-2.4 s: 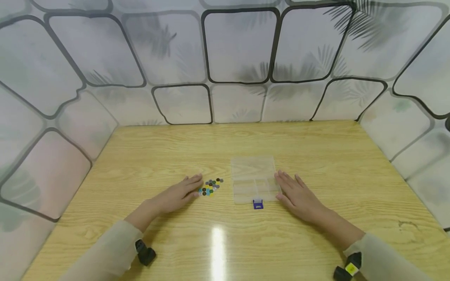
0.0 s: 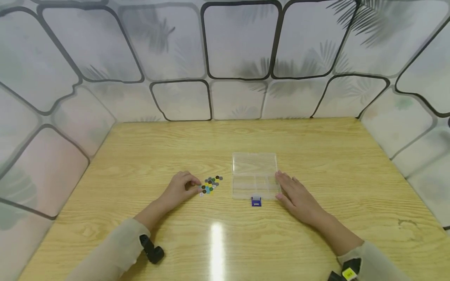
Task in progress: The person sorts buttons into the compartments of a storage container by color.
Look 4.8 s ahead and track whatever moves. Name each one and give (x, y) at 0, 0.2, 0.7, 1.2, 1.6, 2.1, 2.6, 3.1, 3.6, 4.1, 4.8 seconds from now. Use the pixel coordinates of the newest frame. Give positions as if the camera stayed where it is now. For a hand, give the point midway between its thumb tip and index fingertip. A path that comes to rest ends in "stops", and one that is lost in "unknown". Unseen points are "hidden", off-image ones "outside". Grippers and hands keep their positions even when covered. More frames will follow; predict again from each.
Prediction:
light blue button: (200, 187) (200, 187) (200, 186) (203, 182) (209, 180) (224, 183) (245, 179) (265, 178) hidden hidden (271, 182)
left hand: (201, 188) (201, 189) (200, 188) (202, 184) (209, 183) (223, 184) (243, 182) (263, 180) (275, 179) (275, 178) (251, 172)

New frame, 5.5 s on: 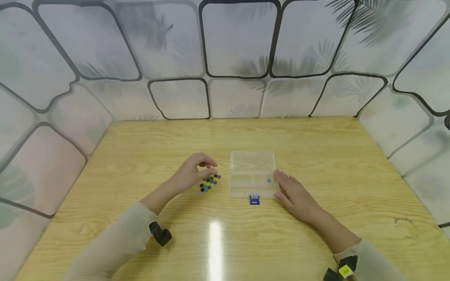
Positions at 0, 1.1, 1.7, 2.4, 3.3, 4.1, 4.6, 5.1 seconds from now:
white button: (199, 193) (199, 193) (199, 193) (202, 194) (204, 194) (209, 199) (209, 199) (216, 195)
left hand: (216, 169) (198, 182) (201, 192) (201, 195) (204, 197) (209, 201) (210, 202) (215, 197)

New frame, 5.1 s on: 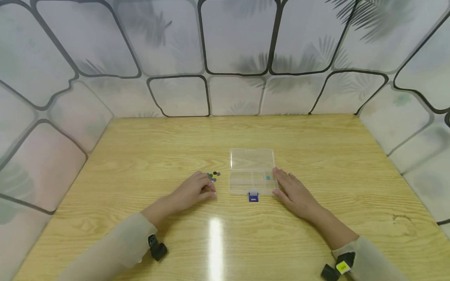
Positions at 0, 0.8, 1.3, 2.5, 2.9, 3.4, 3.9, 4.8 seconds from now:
white button: (215, 192) (236, 182) (249, 175) (257, 178) stops
left hand: (214, 194) (236, 183) (248, 176) (256, 172) (240, 171) (217, 171) (203, 175) (202, 184)

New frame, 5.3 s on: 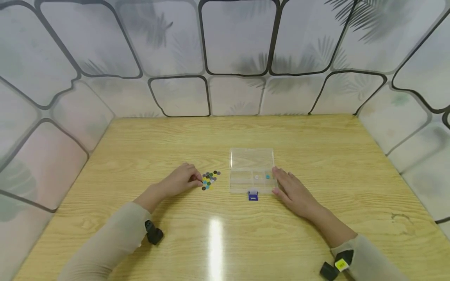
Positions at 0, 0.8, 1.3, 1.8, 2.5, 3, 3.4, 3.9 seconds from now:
black button: (202, 182) (203, 181) (208, 174) (222, 177) (246, 175) (265, 178) (272, 182) (272, 188)
left hand: (202, 184) (203, 182) (207, 176) (220, 178) (245, 176) (264, 179) (271, 182) (270, 183)

